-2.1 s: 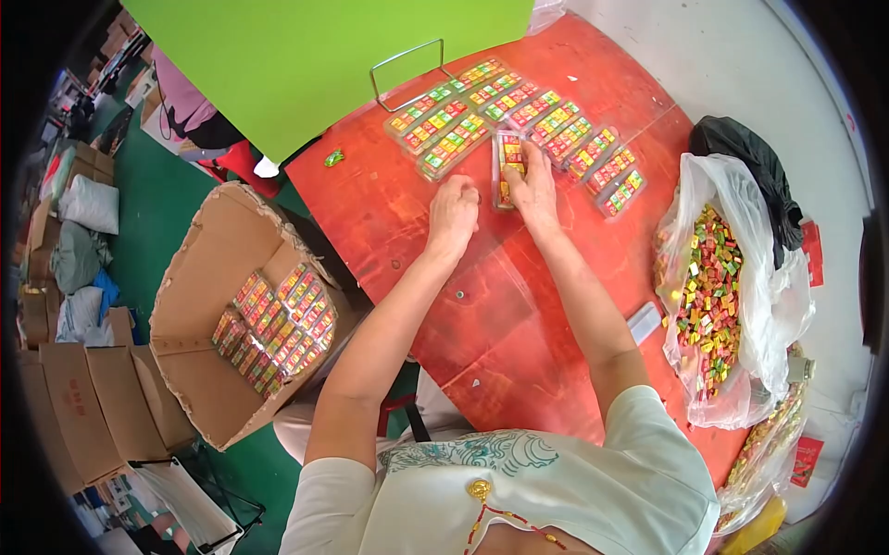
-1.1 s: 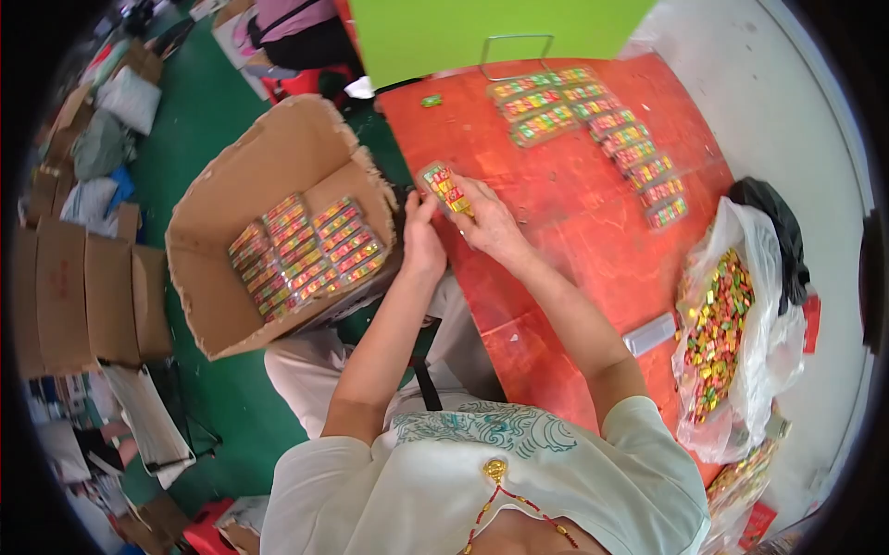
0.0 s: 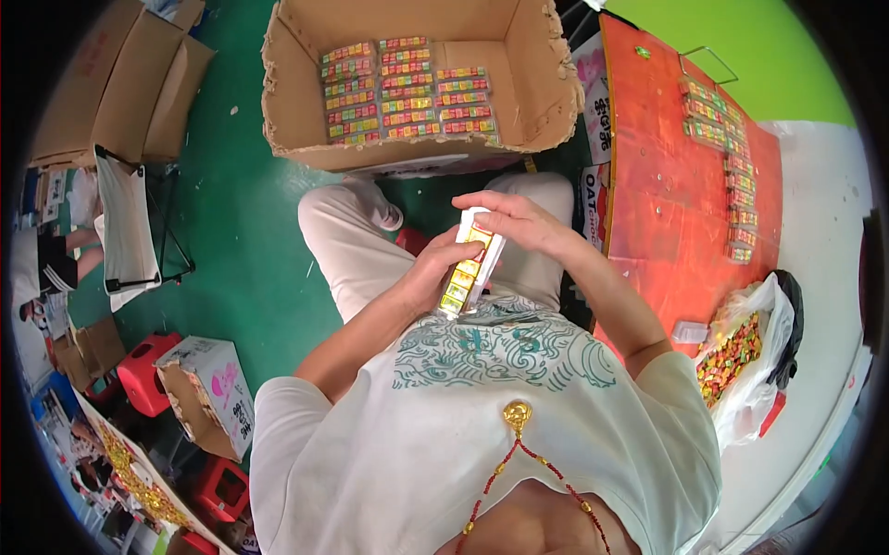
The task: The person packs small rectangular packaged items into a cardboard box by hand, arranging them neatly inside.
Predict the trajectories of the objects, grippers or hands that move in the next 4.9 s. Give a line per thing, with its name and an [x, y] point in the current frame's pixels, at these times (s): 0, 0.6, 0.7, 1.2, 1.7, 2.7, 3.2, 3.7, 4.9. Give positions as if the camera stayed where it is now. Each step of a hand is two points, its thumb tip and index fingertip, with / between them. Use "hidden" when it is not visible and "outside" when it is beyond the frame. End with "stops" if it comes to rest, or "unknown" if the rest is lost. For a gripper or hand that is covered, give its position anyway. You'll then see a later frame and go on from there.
clear pack of colorful candies: [469, 264] [476, 249] [478, 226] [467, 61] [475, 77] [462, 90] [491, 85] hidden hidden
clear pack of colorful candies: [704, 133] [704, 133] [704, 133] [704, 133] [704, 133] [704, 133] [704, 133] [704, 133] [704, 153]
left hand: [481, 242]/[492, 234] [473, 259]/[479, 251] [468, 233]/[473, 222] [449, 54]/[451, 52] [460, 65]/[463, 61] [455, 74]/[457, 69] [461, 89]/[455, 67] [451, 77]/[453, 58] [676, 148]/[670, 140]
right hand: [478, 221]/[461, 208] [498, 226]/[479, 200] [492, 203]/[469, 171] [465, 51]/[462, 50] [476, 70]/[472, 67] [470, 75]/[465, 70] [466, 79]/[472, 77] [449, 35]/[450, 24] [712, 150]/[724, 154]

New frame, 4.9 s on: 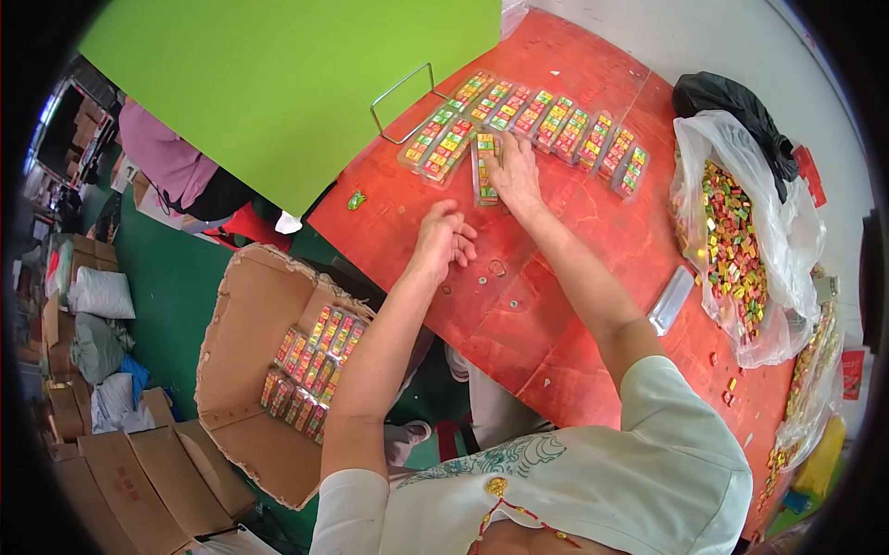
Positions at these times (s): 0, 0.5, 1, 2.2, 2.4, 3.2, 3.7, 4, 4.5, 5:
clear pack of colorful candies: [486, 168] [474, 192] [377, 305] [302, 315] [320, 304] [318, 313] [321, 309] [326, 309] [317, 310] hidden
left hand: [462, 215]/[458, 202] [460, 246]/[444, 221] [368, 305]/[382, 288] [281, 322]/[282, 323] [285, 331]/[281, 326] [305, 323]/[299, 311] [314, 322]/[306, 310] [321, 319]/[312, 308] [317, 318]/[301, 306] [286, 325]/[273, 309]
right hand: [487, 154]/[500, 132] [479, 202]/[483, 170] [396, 317]/[376, 285] [298, 316]/[301, 309] [315, 312]/[313, 301] [322, 314]/[322, 309] [313, 297]/[311, 294] [325, 296]/[325, 292] [317, 299]/[313, 286] [327, 268]/[313, 253]

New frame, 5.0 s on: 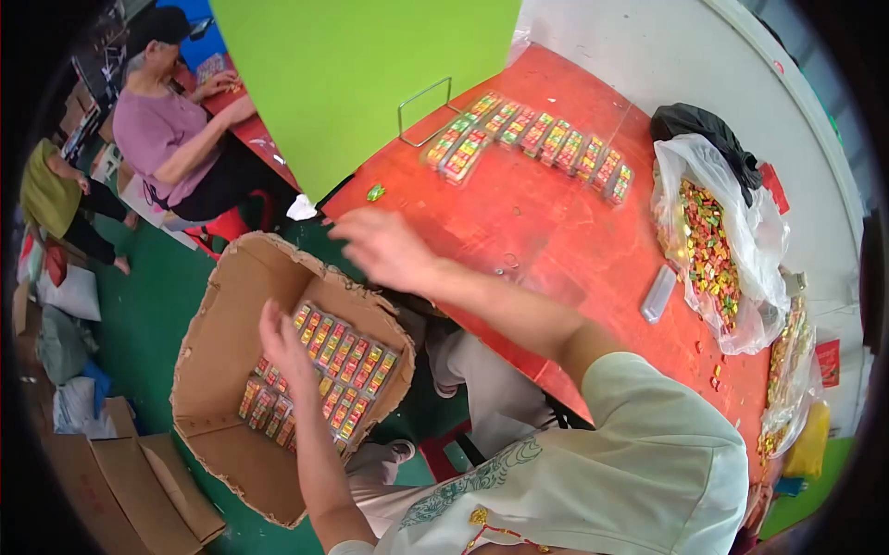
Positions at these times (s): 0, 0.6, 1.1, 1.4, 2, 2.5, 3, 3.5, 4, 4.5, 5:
clear pack of colorful candies: hidden [466, 154] [480, 162] [466, 189] [377, 321] [301, 371] [292, 324] [298, 301] [303, 307] [303, 312] [295, 314]
left hand: [290, 315]/[276, 298] [448, 193]/[442, 184] [482, 205]/[482, 195] [454, 223]/[437, 209] [375, 316]/[366, 307] [287, 378]/[281, 375] [270, 340]/[274, 336] [318, 326]/[299, 319] [332, 331]/[310, 322] unknown
right hand: [352, 250]/[339, 233] [483, 148]/[481, 133] [482, 171]/[487, 148] [476, 198]/[470, 169] [405, 326]/[383, 301] [322, 366]/[316, 349] [304, 312]/[301, 310] [309, 287]/[307, 283] [309, 295]/[307, 289] [307, 298]/[310, 283] [303, 297]/[304, 279]

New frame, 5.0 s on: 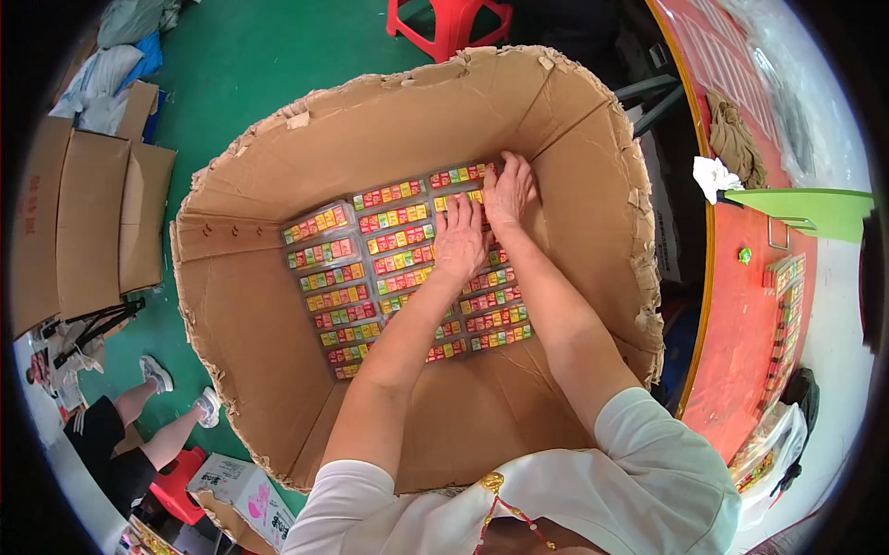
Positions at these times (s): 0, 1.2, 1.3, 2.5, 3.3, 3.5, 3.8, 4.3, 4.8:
clear pack of colorful candies: [771, 409] [771, 409] [771, 409] [771, 409] [726, 415] [705, 439] [653, 479] [602, 477] [521, 363]
left hand: [489, 234]/[473, 199] [472, 209]/[460, 175] [473, 210]/[462, 174] [607, 257]/[615, 202] [651, 472]/[664, 447] [646, 484]/[650, 456] [642, 501]/[642, 465] [606, 495]/[604, 455] [537, 400]/[491, 334]
right hand: [490, 169]/[509, 153] [482, 261]/[472, 241] [485, 271]/[475, 251] [771, 399]/[784, 395] [747, 404]/[758, 395] [727, 422]/[742, 407] [678, 460]/[698, 437] [634, 458]/[665, 410] [503, 361]/[485, 315]

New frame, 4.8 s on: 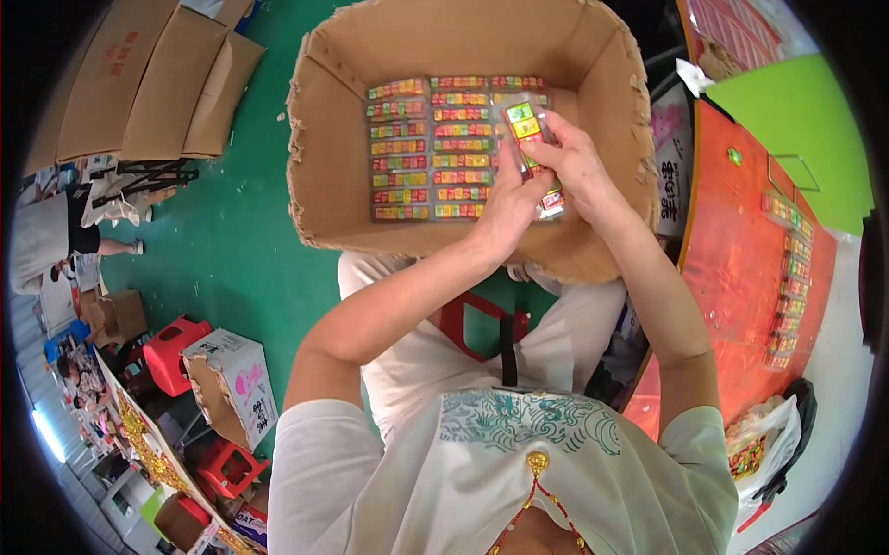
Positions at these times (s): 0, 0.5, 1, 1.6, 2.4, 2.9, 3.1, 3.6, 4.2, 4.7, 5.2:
clear pack of colorful candies: [535, 157] [415, 196] [401, 220] [394, 212] hidden hidden hidden hidden hidden [395, 216] [395, 216]
clear pack of colorful candies: [777, 359] [777, 359] [777, 359] [777, 359] [777, 359] [768, 349] [763, 342] [700, 359] [601, 332] [474, 109] [397, 189]
left hand: [543, 176]/[516, 135] [315, 285]/[289, 256] [300, 288]/[286, 271] [310, 295]/[298, 276] [432, 285]/[430, 237] [651, 387]/[666, 363] [657, 375]/[666, 352] [613, 364]/[616, 329] [588, 360]/[596, 326] [505, 150]/[482, 112] [325, 150]/[318, 128]
right hand: [521, 146]/[513, 121] [407, 204]/[400, 180] [399, 225]/[387, 210] [400, 217]/[387, 202] [581, 177]/[587, 146] [789, 349]/[791, 355] [779, 342]/[779, 342] [724, 350]/[734, 340] [630, 326]/[652, 293] [481, 112]/[473, 90] [408, 190]/[397, 177]

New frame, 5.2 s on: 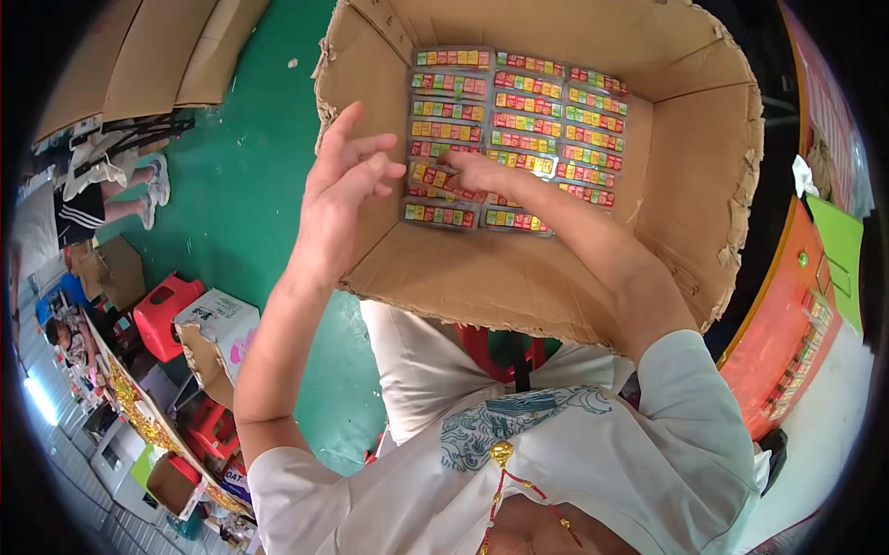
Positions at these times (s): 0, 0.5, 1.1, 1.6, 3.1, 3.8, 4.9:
clear pack of colorful candies: [442, 179] [439, 195] hidden hidden hidden [438, 196] [438, 196]
clear pack of colorful candies: [778, 411] [778, 411] [778, 411] [778, 411] [638, 429] [576, 170] [442, 172]
left hand: [378, 157]/[362, 112] [346, 217]/[347, 167] [417, 322]/[418, 248] [679, 448]/[697, 427] [629, 441]/[643, 415] [599, 234]/[566, 163] [312, 253]/[308, 199]
right hand: [454, 183]/[441, 162] [445, 195]/[433, 179] [474, 182]/[469, 147] [792, 395]/[802, 406] [660, 418]/[692, 402] [586, 182]/[570, 152] [450, 175]/[440, 156]

